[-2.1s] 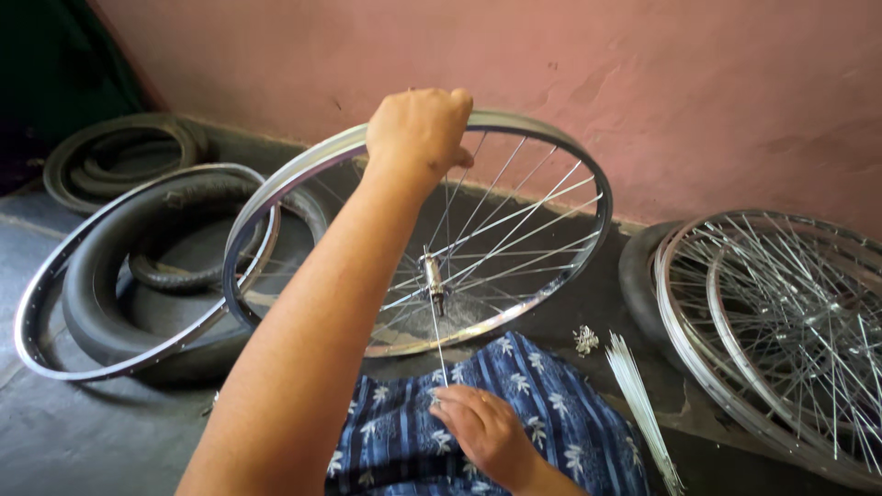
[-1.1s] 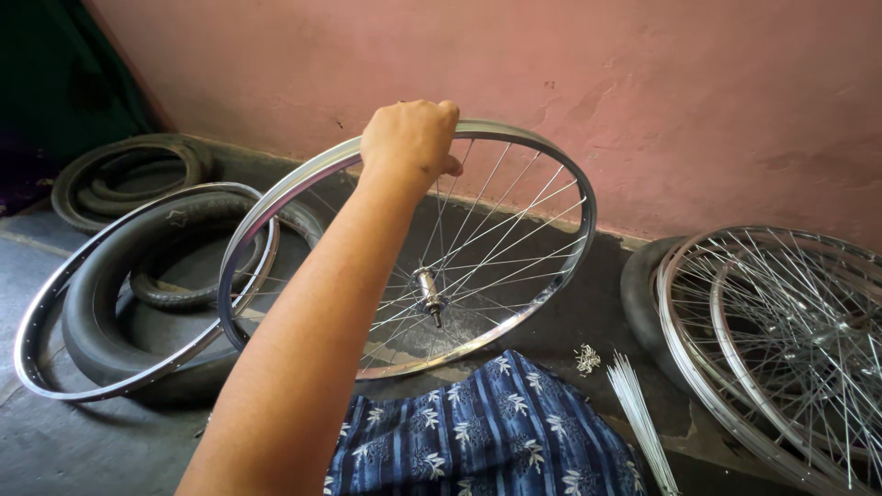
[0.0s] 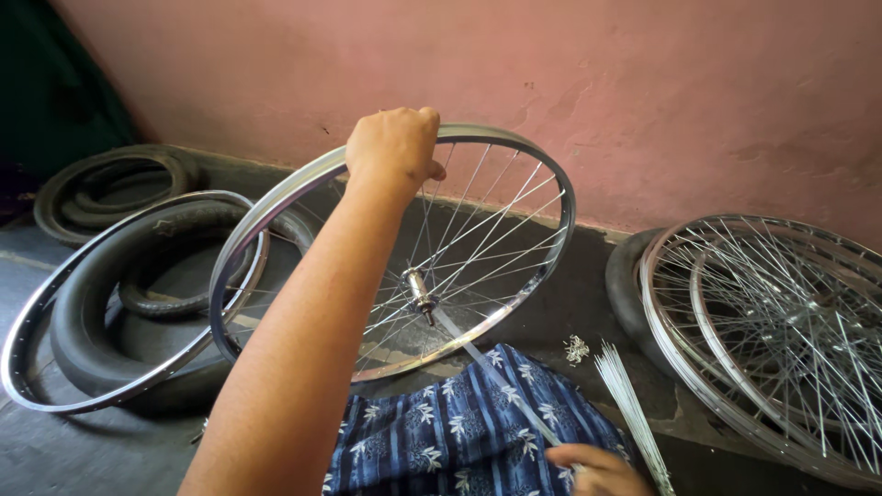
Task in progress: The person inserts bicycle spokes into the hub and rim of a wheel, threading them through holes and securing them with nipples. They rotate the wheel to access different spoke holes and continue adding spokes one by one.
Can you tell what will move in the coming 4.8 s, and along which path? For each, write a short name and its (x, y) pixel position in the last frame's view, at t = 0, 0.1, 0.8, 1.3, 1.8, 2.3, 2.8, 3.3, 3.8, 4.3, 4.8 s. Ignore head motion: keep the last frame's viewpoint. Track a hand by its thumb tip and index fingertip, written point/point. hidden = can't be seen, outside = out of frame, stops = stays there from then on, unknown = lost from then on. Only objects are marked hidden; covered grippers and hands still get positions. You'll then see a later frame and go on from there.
thin metal spoke: (499, 382) (474, 383) (454, 354) (452, 354) hidden hidden hidden hidden hidden hidden hidden
thin metal spoke: hidden hidden hidden hidden hidden hidden hidden (657, 446) (572, 386) (468, 369) (445, 356)
left hand: (440, 177)/(420, 139) (441, 178)/(422, 139) (450, 174)/(431, 133) (452, 175)/(435, 134) (443, 174)/(422, 131) (439, 169)/(415, 129) (436, 170)/(413, 128) (441, 172)/(420, 129) (440, 168)/(418, 119) (451, 169)/(431, 128) (451, 168)/(430, 125)
right hand: (577, 466)/(562, 449) (534, 467)/(538, 459) (478, 405)/(487, 406) (474, 406)/(484, 409) (522, 375)/(516, 359) (659, 485)/(672, 485) (668, 492)/(679, 491) (704, 486)/(711, 488) (683, 488)/(692, 477) (521, 455)/(533, 441) (477, 435)/(482, 432)

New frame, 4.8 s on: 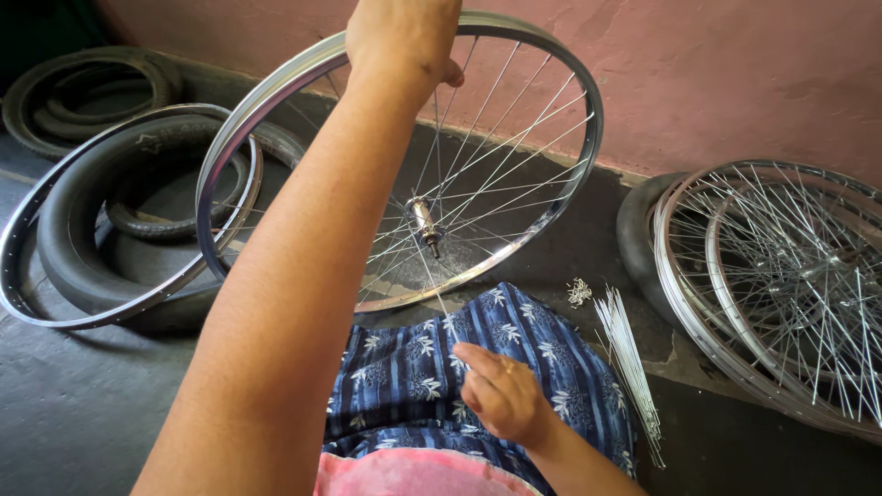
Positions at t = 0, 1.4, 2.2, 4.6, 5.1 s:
thin metal spoke: (438, 295) (400, 285) hidden hidden hidden
thin metal spoke: hidden hidden hidden (481, 342) (466, 312)
right hand: (467, 373)/(473, 372) (401, 381)/(398, 371) (619, 365)/(633, 353) (499, 431)/(510, 426) (476, 386)/(482, 378)

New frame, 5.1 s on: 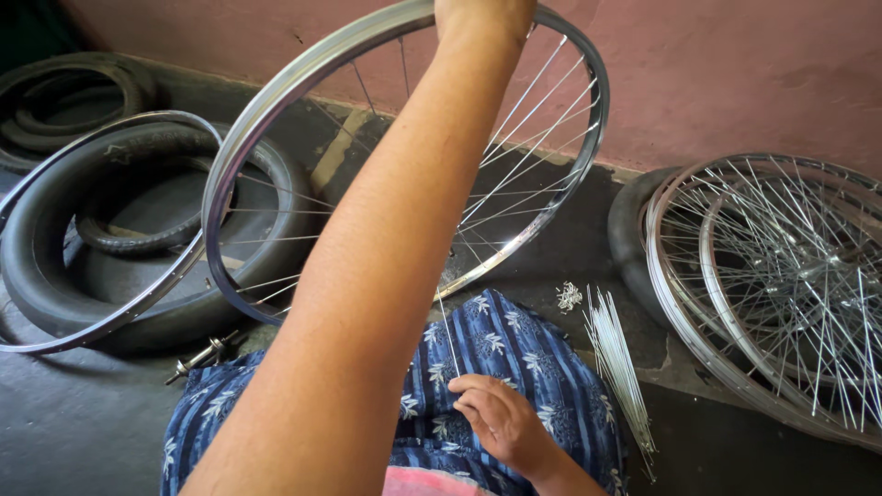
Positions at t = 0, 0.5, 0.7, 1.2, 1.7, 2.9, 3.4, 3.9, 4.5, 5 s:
partly laced silver bicycle wheel: hidden (415, 173) (414, 172) (413, 173) (410, 172) (401, 184) (400, 181) (360, 169) (379, 195) (333, 190)
right hand: (458, 407)/(463, 399) (454, 400)/(459, 390) (450, 401)/(455, 389) (455, 400)/(458, 390) (439, 316)/(434, 290) (416, 300)/(410, 288) (462, 331)/(455, 321) (491, 311)/(521, 282) (469, 345)/(461, 327) (451, 370)/(432, 362)

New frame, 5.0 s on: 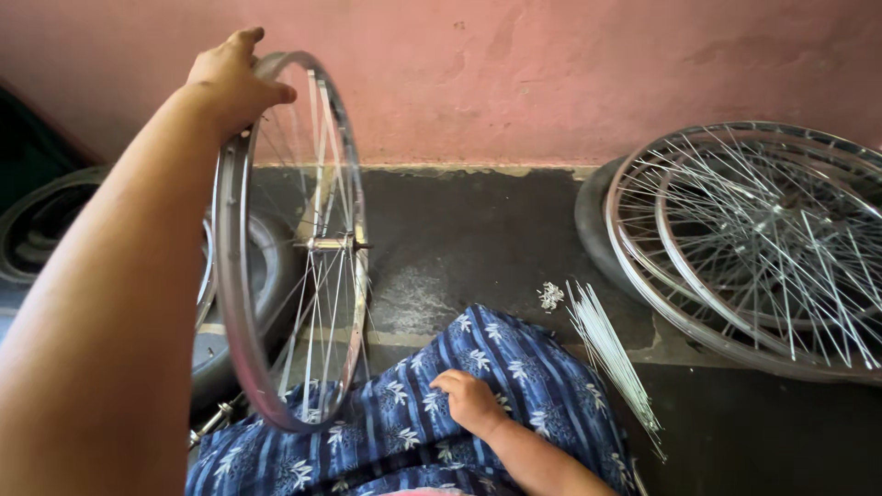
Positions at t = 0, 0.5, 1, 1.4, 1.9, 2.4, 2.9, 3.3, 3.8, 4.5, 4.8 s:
partly laced silver bicycle wheel: (300, 241) (287, 217) (334, 225) (333, 216) (309, 225) (298, 222) (302, 217) (303, 212) (300, 221) (299, 228) (298, 229)
left hand: (289, 96)/(254, 34) (209, 129)/(176, 119) (296, 125)/(255, 131) (289, 118)/(244, 129) (228, 131)/(192, 157) (215, 145)/(182, 176) (226, 136)/(192, 165) (234, 127)/(202, 156) (225, 145)/(190, 171) (210, 166)/(178, 193) (212, 174)/(181, 200)
right hand: (448, 388)/(428, 383) (444, 387)/(428, 386) (444, 387)/(428, 386) (441, 389)/(428, 388) (338, 368)/(317, 334) (387, 179)/(377, 159) (358, 304)/(340, 283) (329, 334)/(310, 316) (365, 161)/(359, 154) (338, 168)/(331, 147) (318, 173)/(310, 150)

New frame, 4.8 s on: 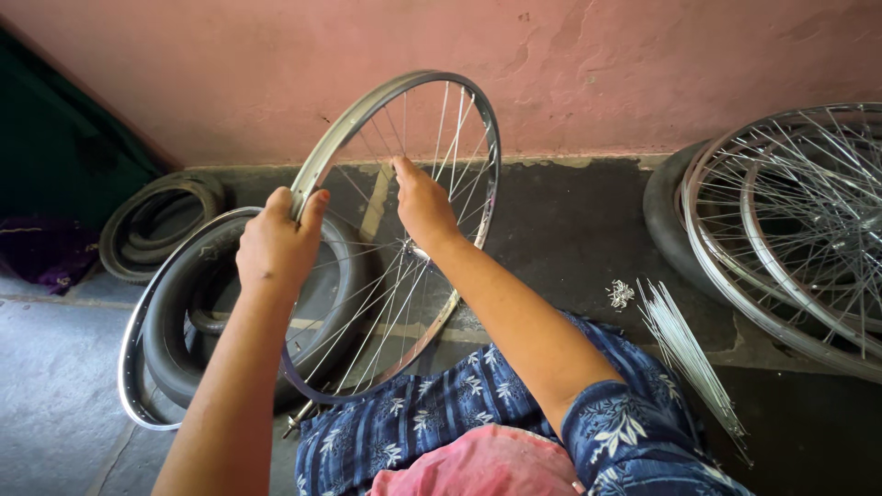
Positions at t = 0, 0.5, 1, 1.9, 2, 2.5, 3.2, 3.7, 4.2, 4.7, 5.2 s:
partly laced silver bicycle wheel: (395, 241) (402, 247) (398, 247) (409, 265) (409, 268) (411, 264) (412, 243) (410, 234) (412, 236) (444, 243) (449, 248)
left hand: (324, 195)/(295, 218) (335, 202)/(302, 226) (344, 269)/(321, 284) (399, 246)/(388, 205) (398, 266)/(402, 218) (403, 331)/(408, 263) (386, 324)/(391, 258) (383, 309)/(397, 237) (403, 299)/(409, 229) (490, 312)/(476, 246) (347, 296)/(441, 264)
right hand: (403, 182)/(396, 161) (424, 191)/(433, 199) (413, 188)/(403, 180) (418, 249)/(410, 249) (421, 251)/(412, 251) (430, 276)/(422, 277) (586, 306)/(594, 287) (629, 288)/(629, 298) (591, 284)/(592, 280) (507, 398)/(504, 393) (506, 395)/(504, 388)

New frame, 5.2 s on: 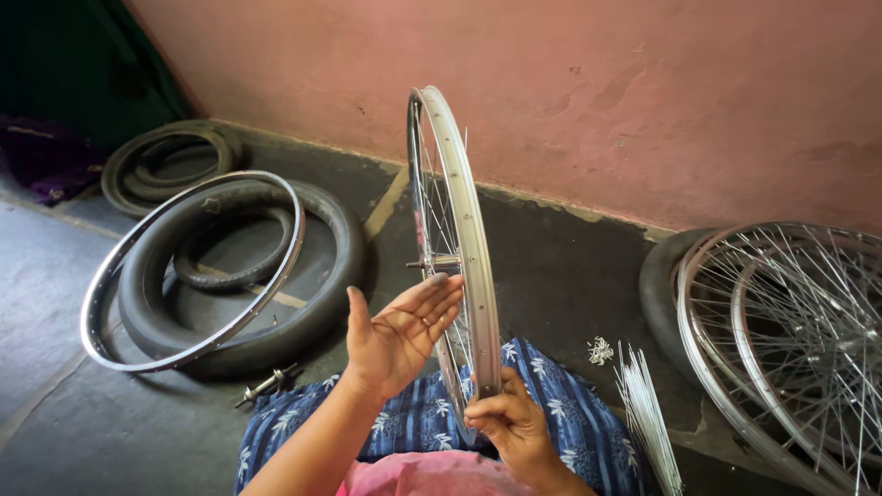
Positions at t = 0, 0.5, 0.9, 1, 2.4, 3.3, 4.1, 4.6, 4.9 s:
left hand: (346, 284)/(444, 277) (465, 328)/(476, 318) (484, 309)/(490, 306) (486, 307)/(493, 312) (476, 313)/(486, 307) (478, 314)/(486, 310) (466, 312)/(479, 308) stops
right hand: (471, 421)/(470, 414) (475, 423)/(474, 417) (477, 424)/(477, 418) (478, 422)/(478, 416) (487, 321)/(487, 308) (486, 328)/(482, 310) (486, 350)/(477, 316) (482, 354)/(479, 321) (459, 404)/(496, 365)

